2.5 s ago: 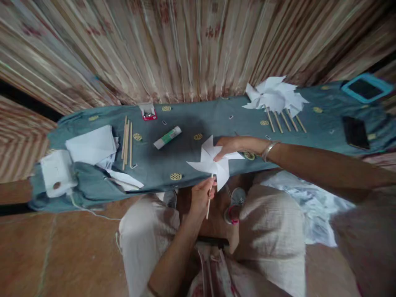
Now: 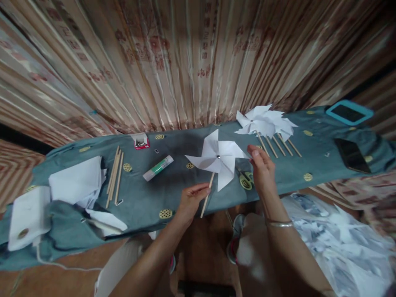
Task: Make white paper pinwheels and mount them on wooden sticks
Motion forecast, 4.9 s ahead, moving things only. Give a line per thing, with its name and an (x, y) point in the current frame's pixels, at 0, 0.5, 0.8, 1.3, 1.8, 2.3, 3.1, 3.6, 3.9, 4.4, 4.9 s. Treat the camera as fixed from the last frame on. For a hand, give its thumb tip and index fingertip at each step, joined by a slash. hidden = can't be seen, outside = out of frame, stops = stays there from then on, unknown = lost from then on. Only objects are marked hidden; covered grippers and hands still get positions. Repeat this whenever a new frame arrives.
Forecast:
white paper pinwheel on a wooden stick: (218, 158) (220, 160) (219, 157) (219, 156) (213, 154) (208, 151) (201, 149) (202, 149) (204, 150) (202, 149) (210, 152)
left hand: (214, 189)/(211, 186) (214, 188)/(211, 185) (213, 186)/(210, 183) (212, 185)/(209, 181) (209, 184)/(207, 179) (205, 181)/(202, 177) (202, 179)/(199, 174) (202, 179)/(199, 174) (203, 179)/(200, 175) (201, 178)/(198, 175) (203, 180)/(201, 179)
right hand: (252, 152)/(249, 148) (246, 150)/(240, 150) (240, 153)/(240, 152) (239, 155)/(242, 154) (226, 162)/(224, 159) (229, 153)/(219, 160) (214, 168)/(213, 169) (208, 173)/(205, 177) (206, 175)/(205, 181) (222, 167)/(218, 174) (233, 154)/(234, 148)

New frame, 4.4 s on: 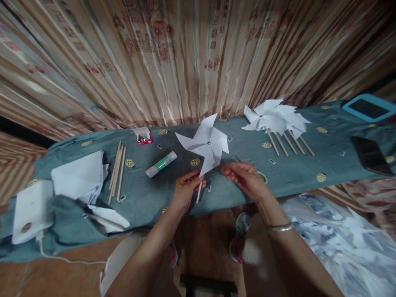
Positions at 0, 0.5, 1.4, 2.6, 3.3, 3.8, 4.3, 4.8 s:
white paper pinwheel on a wooden stick: (209, 145) (217, 148) (215, 148) (214, 147) (217, 147) (214, 146) (220, 149) (219, 148)
right hand: (230, 165)/(226, 172) (242, 151)/(242, 144) (236, 155)/(235, 158) (221, 167)/(220, 170) (213, 171)/(212, 173) (235, 156)/(231, 167) (240, 153)/(241, 150) (237, 156)/(239, 156)

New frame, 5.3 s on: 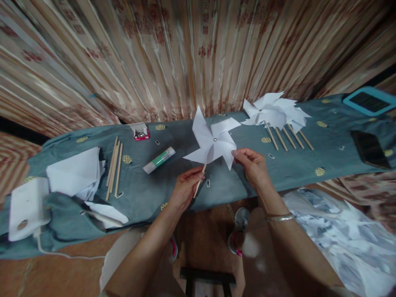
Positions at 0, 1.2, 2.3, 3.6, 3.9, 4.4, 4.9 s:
white paper pinwheel on a wooden stick: (215, 142) (214, 141) (216, 141) (213, 140) (212, 141) (215, 143) (226, 144)
left hand: (207, 173)/(203, 169) (206, 173)/(203, 168) (208, 174)/(204, 168) (208, 174)/(204, 169) (208, 175)/(203, 169) (212, 178)/(209, 171) (221, 181)/(218, 176)
right hand: (232, 152)/(234, 156) (222, 160)/(225, 166) (246, 148)/(245, 154) (231, 155)/(232, 159) (226, 160)/(228, 164) (221, 168)/(224, 172) (223, 171)/(225, 178)

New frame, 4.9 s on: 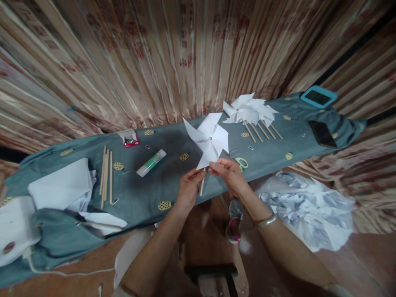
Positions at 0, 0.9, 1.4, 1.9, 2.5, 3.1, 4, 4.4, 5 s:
white paper pinwheel on a wooden stick: (210, 140) (210, 137) (203, 135) (210, 140) (218, 142) (218, 140) stops
left hand: (210, 172)/(207, 169) (211, 166)/(208, 163) (206, 166)/(204, 162) (208, 169)/(206, 166) (211, 171)/(209, 167) (212, 169)/(208, 166) stops
right hand: (210, 163)/(212, 170) (208, 163)/(208, 170) (244, 142)/(243, 146) (242, 135)/(234, 140) (237, 140)/(237, 144) (234, 142)/(234, 145) (227, 147)/(227, 151) (221, 149)/(223, 156) (217, 152)/(217, 158)

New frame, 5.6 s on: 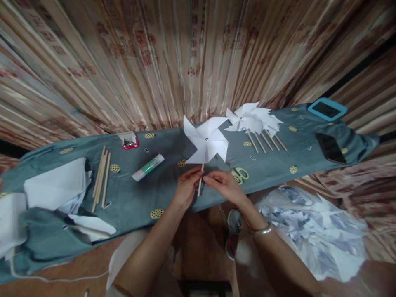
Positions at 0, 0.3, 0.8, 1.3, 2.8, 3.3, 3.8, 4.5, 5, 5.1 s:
white paper pinwheel on a wooden stick: (207, 141) (205, 139) (233, 108) (235, 121) (232, 125) stops
left hand: (205, 173)/(202, 168) (207, 171)/(203, 166) (204, 173)/(201, 168) (206, 174)/(203, 170) (188, 185)/(189, 180) outside outside (77, 200)/(82, 191) (65, 200)/(72, 196) (64, 200)/(70, 197)
right hand: (202, 179)/(203, 185) (197, 186)/(197, 189) (232, 151)/(235, 159) (246, 148)/(248, 149) (194, 179)/(190, 179) (186, 178)/(186, 177) stops

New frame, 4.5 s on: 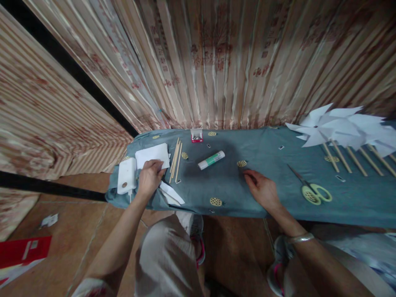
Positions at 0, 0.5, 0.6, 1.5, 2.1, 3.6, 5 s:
white square paper sheet: (152, 156) (152, 156) (152, 156) (152, 156) (152, 156) (152, 157) (273, 184)
left hand: (163, 169)/(164, 164) (157, 167)/(159, 166) (157, 166)/(158, 166) (164, 169)/(161, 163) (166, 167)/(161, 161) (157, 164)/(158, 164) (261, 207)/(266, 205)
right hand: (247, 176)/(242, 173) (246, 176)/(242, 173) (246, 176)/(243, 173) (247, 176)/(243, 173) (246, 176)/(243, 173) (247, 176)/(243, 173) (288, 185)/(280, 175)

